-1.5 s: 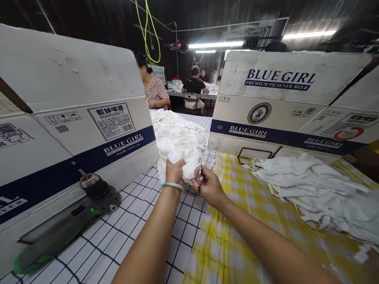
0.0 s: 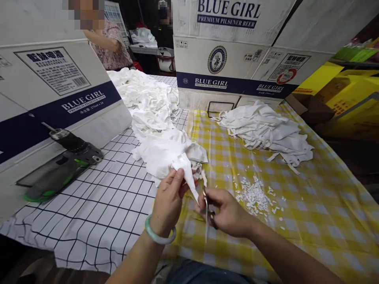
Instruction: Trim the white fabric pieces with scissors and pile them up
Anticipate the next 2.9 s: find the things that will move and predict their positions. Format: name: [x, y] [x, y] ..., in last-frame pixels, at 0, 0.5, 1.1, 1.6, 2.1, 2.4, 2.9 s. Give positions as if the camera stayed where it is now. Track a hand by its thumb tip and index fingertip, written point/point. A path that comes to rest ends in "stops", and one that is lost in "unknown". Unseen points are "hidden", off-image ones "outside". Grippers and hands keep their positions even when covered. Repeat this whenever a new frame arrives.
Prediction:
metal scissors: [207, 215] [225, 162] [240, 159] [196, 189] [218, 181] [198, 212] [239, 217]
white fabric piece with straps: [185, 170] [182, 196] [205, 185] [189, 209] [195, 191] [186, 200] [200, 203]
left hand: [186, 169]/[191, 173] [181, 194]/[186, 211] [183, 205]/[186, 210] [172, 214]/[180, 210] [191, 206]/[200, 212] [180, 182]/[187, 192] [228, 199]/[234, 212]
right hand: [200, 200]/[205, 197] [200, 184]/[211, 181] [220, 167]/[228, 163] [187, 198]/[187, 196] [202, 187]/[206, 184] [186, 218]/[191, 214] [228, 227]/[243, 226]

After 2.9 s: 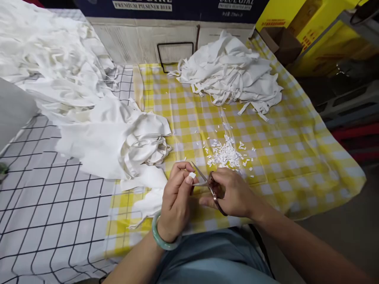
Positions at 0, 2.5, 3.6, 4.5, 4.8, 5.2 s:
metal scissors: [209, 185] hidden [146, 144] [150, 172] [145, 174] [131, 160]
white fabric piece with straps: [153, 193] [201, 214] [134, 159] [131, 187] [124, 184] [140, 234]
left hand: [190, 175]/[199, 187] [69, 199]/[81, 204] [105, 218]/[114, 226] [115, 197]/[125, 203] [103, 194]/[110, 188] [98, 207]/[119, 213]

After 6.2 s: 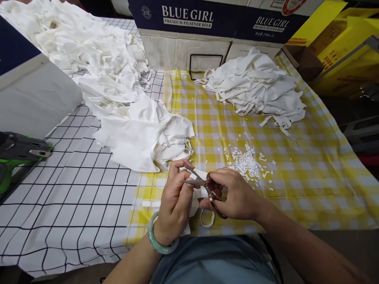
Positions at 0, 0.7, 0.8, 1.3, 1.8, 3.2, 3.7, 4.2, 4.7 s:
metal scissors: [205, 185] [214, 185] [222, 185] [252, 185] [257, 121] [211, 237] [181, 157] [210, 83] [201, 22]
white fabric piece with straps: [195, 197] [206, 191] [207, 194] [198, 196] [212, 134] [248, 64] stops
white fabric piece with straps: hidden hidden hidden hidden hidden [169, 173] [171, 184] [175, 147] [166, 127]
left hand: [190, 179]/[200, 189] [201, 179]/[209, 190] [212, 179]/[219, 190] [193, 189]/[189, 197] [215, 128]/[221, 122] [171, 178]/[175, 171] [211, 255]/[227, 255] [178, 213]/[186, 206] [179, 197]/[185, 201]
right hand: [199, 203]/[216, 194] [209, 200]/[228, 198] [218, 200]/[237, 200] [232, 201]/[238, 182] [229, 128]/[243, 123] [197, 253]/[211, 239] [166, 172]/[181, 159] [186, 99]/[201, 103] [175, 56]/[193, 53]

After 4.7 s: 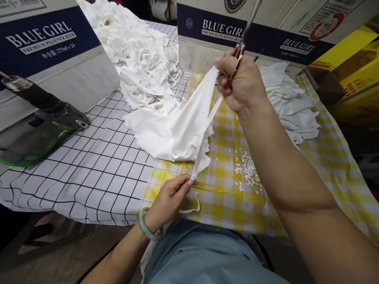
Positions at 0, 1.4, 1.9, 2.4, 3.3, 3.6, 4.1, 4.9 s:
metal scissors: [243, 43] [231, 175] [237, 183] [236, 183] [252, 188] [277, 176] [210, 172] [240, 227]
white fabric piece with straps: [195, 118] [186, 171] [199, 170] [200, 171] [210, 175] [207, 179] [193, 185] [205, 181]
left hand: [193, 181]/[196, 186] [218, 162]/[224, 174] [230, 170]/[235, 182] [232, 173]/[236, 183] [250, 174]/[252, 185] [254, 197]/[260, 204] [175, 173]/[177, 171] [206, 176]/[215, 176]
right hand: [215, 65]/[231, 65] [221, 185]/[230, 182] [228, 195]/[244, 193] [229, 195]/[245, 194] [245, 193]/[259, 202] [265, 189]/[254, 185] [202, 175]/[207, 170] [216, 225]/[231, 229]

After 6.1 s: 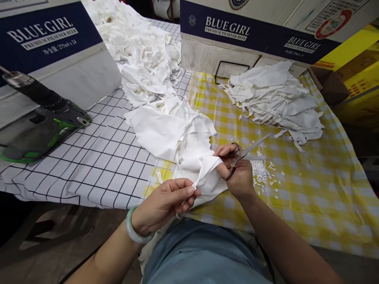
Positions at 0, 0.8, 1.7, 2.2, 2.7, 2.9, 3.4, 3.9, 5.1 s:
metal scissors: [240, 157] [203, 188] [225, 184] [226, 182] [244, 188] [256, 186] [218, 231] outside [218, 98]
white fabric piece with straps: [203, 174] [192, 180] [185, 176] [182, 174] [187, 175] [187, 173] [186, 190] [302, 53] [268, 83]
left hand: [195, 188]/[197, 196] [188, 157]/[194, 171] [217, 171]/[221, 181] [219, 171]/[223, 178] [239, 172]/[242, 183] [229, 177]/[229, 188] [188, 197]/[191, 183] [302, 45]/[332, 22] [123, 92]/[120, 90]
right hand: [215, 161]/[222, 156] [189, 184]/[197, 185] [213, 197]/[230, 195] [213, 193]/[232, 195] [232, 193]/[247, 205] [240, 192]/[245, 194] [200, 231]/[211, 220] [347, 42]/[359, 41] [191, 118]/[205, 117]

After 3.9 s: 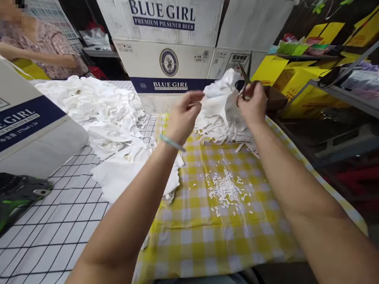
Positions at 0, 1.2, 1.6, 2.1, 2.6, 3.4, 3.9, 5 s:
metal scissors: [246, 80] [156, 149] [163, 164] [132, 157] [165, 180] [166, 171] [183, 197] [209, 210]
white fabric piece with straps: [222, 95] [213, 114] stops
white fabric piece with straps: hidden [96, 175] [128, 187] [113, 197] [113, 206] [121, 211] [141, 211] [162, 208]
left hand: [200, 105]/[208, 93] [65, 172]/[60, 173] [144, 193]/[142, 189] [94, 214]/[94, 215] [148, 206]/[158, 207] [123, 221]/[136, 228] [165, 196]/[174, 206] [200, 202]/[204, 209]
right hand: [233, 93]/[238, 92] [137, 171]/[153, 164] [162, 171]/[165, 166] [134, 171]/[133, 161] [152, 193]/[157, 187] [147, 195]/[162, 186] [169, 206]/[177, 202] [203, 226]/[218, 219]

